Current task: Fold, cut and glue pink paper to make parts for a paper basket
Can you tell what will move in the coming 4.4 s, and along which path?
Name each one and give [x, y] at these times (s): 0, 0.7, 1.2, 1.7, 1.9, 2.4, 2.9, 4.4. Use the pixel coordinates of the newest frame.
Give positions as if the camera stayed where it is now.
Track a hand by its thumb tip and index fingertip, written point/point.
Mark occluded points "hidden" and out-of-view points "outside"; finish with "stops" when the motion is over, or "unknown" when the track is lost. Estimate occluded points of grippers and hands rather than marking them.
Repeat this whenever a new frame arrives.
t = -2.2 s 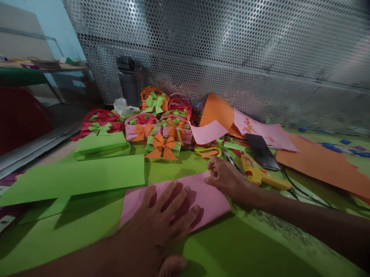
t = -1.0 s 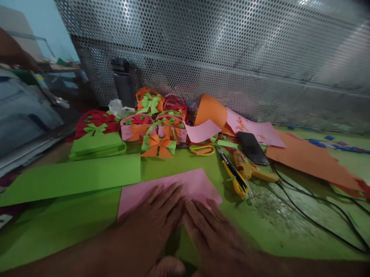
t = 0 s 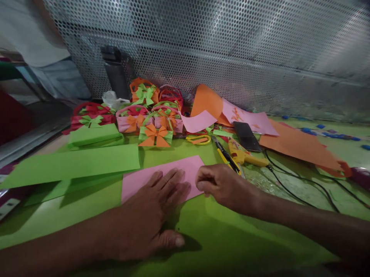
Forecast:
left hand: [183, 250]/[190, 186] [162, 249]/[184, 206] [161, 237]/[178, 212] [162, 234]/[175, 211] [157, 234]/[178, 207] [157, 235]/[176, 209] [153, 228]/[176, 210] [156, 224]/[176, 210]
right hand: [202, 186]/[202, 193] [195, 196]/[197, 194] [177, 204]/[194, 193] [200, 195]/[209, 191] [209, 190]/[219, 188] [226, 184]/[230, 188] [179, 205]/[189, 202] [225, 180]/[231, 191]

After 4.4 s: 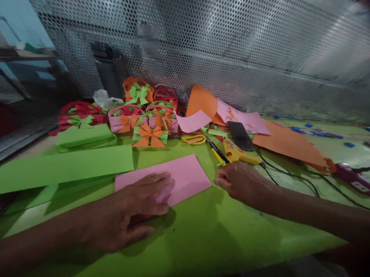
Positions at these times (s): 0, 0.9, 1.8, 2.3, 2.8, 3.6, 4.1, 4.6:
folded pink paper sheet: [164, 183] [186, 189] [200, 188] [200, 185] [197, 186] [193, 185] [188, 193] [184, 193]
left hand: [152, 226]/[172, 211] [166, 214]/[187, 200] [187, 207]/[175, 211] [177, 203]/[163, 205] [156, 186]/[139, 188] [151, 171]/[139, 180] [172, 197]/[183, 174] [174, 199]/[181, 170]
right hand: [220, 180]/[226, 190] [205, 214]/[198, 203] [199, 271]/[204, 226] [199, 236]/[198, 220] [204, 216]/[197, 215] [197, 228]/[197, 221] [217, 196]/[210, 181] [210, 187]/[209, 164]

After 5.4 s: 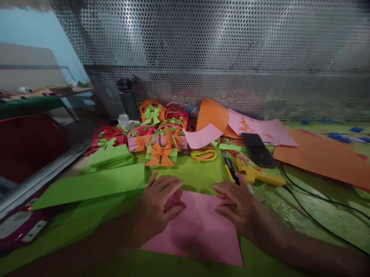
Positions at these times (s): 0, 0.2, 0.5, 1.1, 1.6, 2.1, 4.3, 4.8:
folded pink paper sheet: [193, 223] [190, 220] [189, 221] [188, 208] [186, 197] [188, 197] [187, 198] [186, 194]
left hand: [180, 203]/[184, 186] [179, 196]/[185, 192] [179, 195]/[186, 197] [169, 192]/[177, 196] [165, 190]/[171, 190] [167, 193]/[175, 195] unknown
right hand: [221, 203]/[209, 191] [219, 199]/[211, 195] [219, 198]/[211, 198] [226, 195]/[232, 174] [226, 188]/[231, 186] [227, 189]/[229, 192] [219, 209]/[224, 221] [213, 206]/[214, 216]

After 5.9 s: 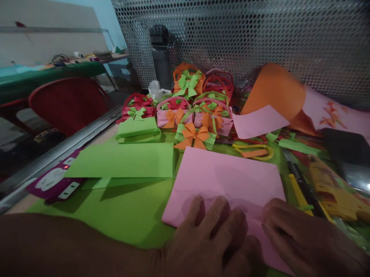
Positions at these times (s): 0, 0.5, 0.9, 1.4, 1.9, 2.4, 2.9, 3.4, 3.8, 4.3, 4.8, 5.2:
folded pink paper sheet: [227, 199] [226, 200] [221, 197] [220, 195] [219, 195] [221, 196] [226, 198] [226, 199] [226, 199] [219, 195] stops
left hand: [246, 260]/[256, 240] [238, 259]/[254, 241] [228, 254]/[251, 241] [226, 260]/[249, 251] [229, 267]/[254, 257] [225, 266]/[254, 257] [228, 264]/[255, 254] [233, 269]/[256, 254] [234, 269]/[257, 254] [227, 265]/[250, 254] [224, 262]/[253, 254] [224, 266]/[252, 252]
right hand: [268, 222]/[274, 242] [261, 223]/[271, 241] [263, 218]/[272, 242] [272, 230]/[264, 237] [274, 229]/[265, 237] [279, 228]/[269, 239] [265, 226]/[268, 241] [262, 225]/[267, 238] [263, 225]/[266, 238] [273, 226]/[267, 240] [278, 228]/[272, 243] [279, 234]/[270, 241]

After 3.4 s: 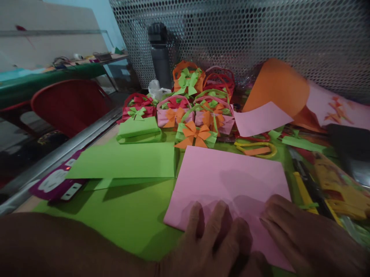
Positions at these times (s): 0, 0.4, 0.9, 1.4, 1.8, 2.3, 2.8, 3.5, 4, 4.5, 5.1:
folded pink paper sheet: [229, 198] [229, 198] [222, 194] [221, 193] [220, 193] [220, 193] [219, 192] [217, 193] [218, 194] [225, 192] [232, 198]
left hand: [237, 269]/[261, 254] [238, 268]/[261, 253] [231, 265]/[255, 253] [228, 261]/[257, 253] [228, 265]/[256, 251] [234, 268]/[257, 249] [227, 265]/[255, 252] [230, 272]/[254, 251] [219, 256]/[253, 247] [229, 267]/[256, 248] outside/[239, 236]
right hand: [267, 224]/[271, 237] [267, 224]/[270, 236] [278, 225]/[272, 239] [283, 227]/[277, 243] [284, 233]/[275, 240] [280, 231]/[275, 241] [287, 232]/[284, 241] [322, 255]/[293, 248] outside/[272, 251] unknown

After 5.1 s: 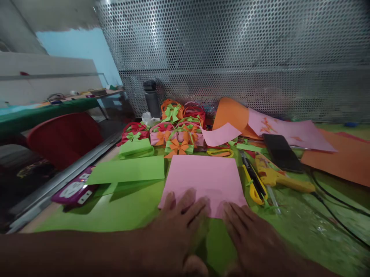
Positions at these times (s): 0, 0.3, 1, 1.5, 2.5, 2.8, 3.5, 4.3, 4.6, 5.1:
folded pink paper sheet: [203, 185] [204, 185] [201, 183] [188, 181] [183, 179] stops
left hand: outside/[210, 210] [171, 257]/[175, 202] [206, 275]/[216, 207] [199, 260]/[200, 199] [194, 243]/[200, 203] [194, 243]/[201, 198] [197, 247]/[197, 197] [198, 250]/[201, 198] [192, 251]/[201, 199] [197, 255]/[199, 199]
right hand: [225, 234]/[221, 218] [213, 255]/[220, 217] [223, 242]/[221, 216] [225, 235]/[217, 203] [202, 203]/[209, 200] [207, 202]/[214, 197] [233, 193]/[240, 190] [207, 200]/[213, 201] [201, 205]/[208, 203] [221, 197]/[228, 196]

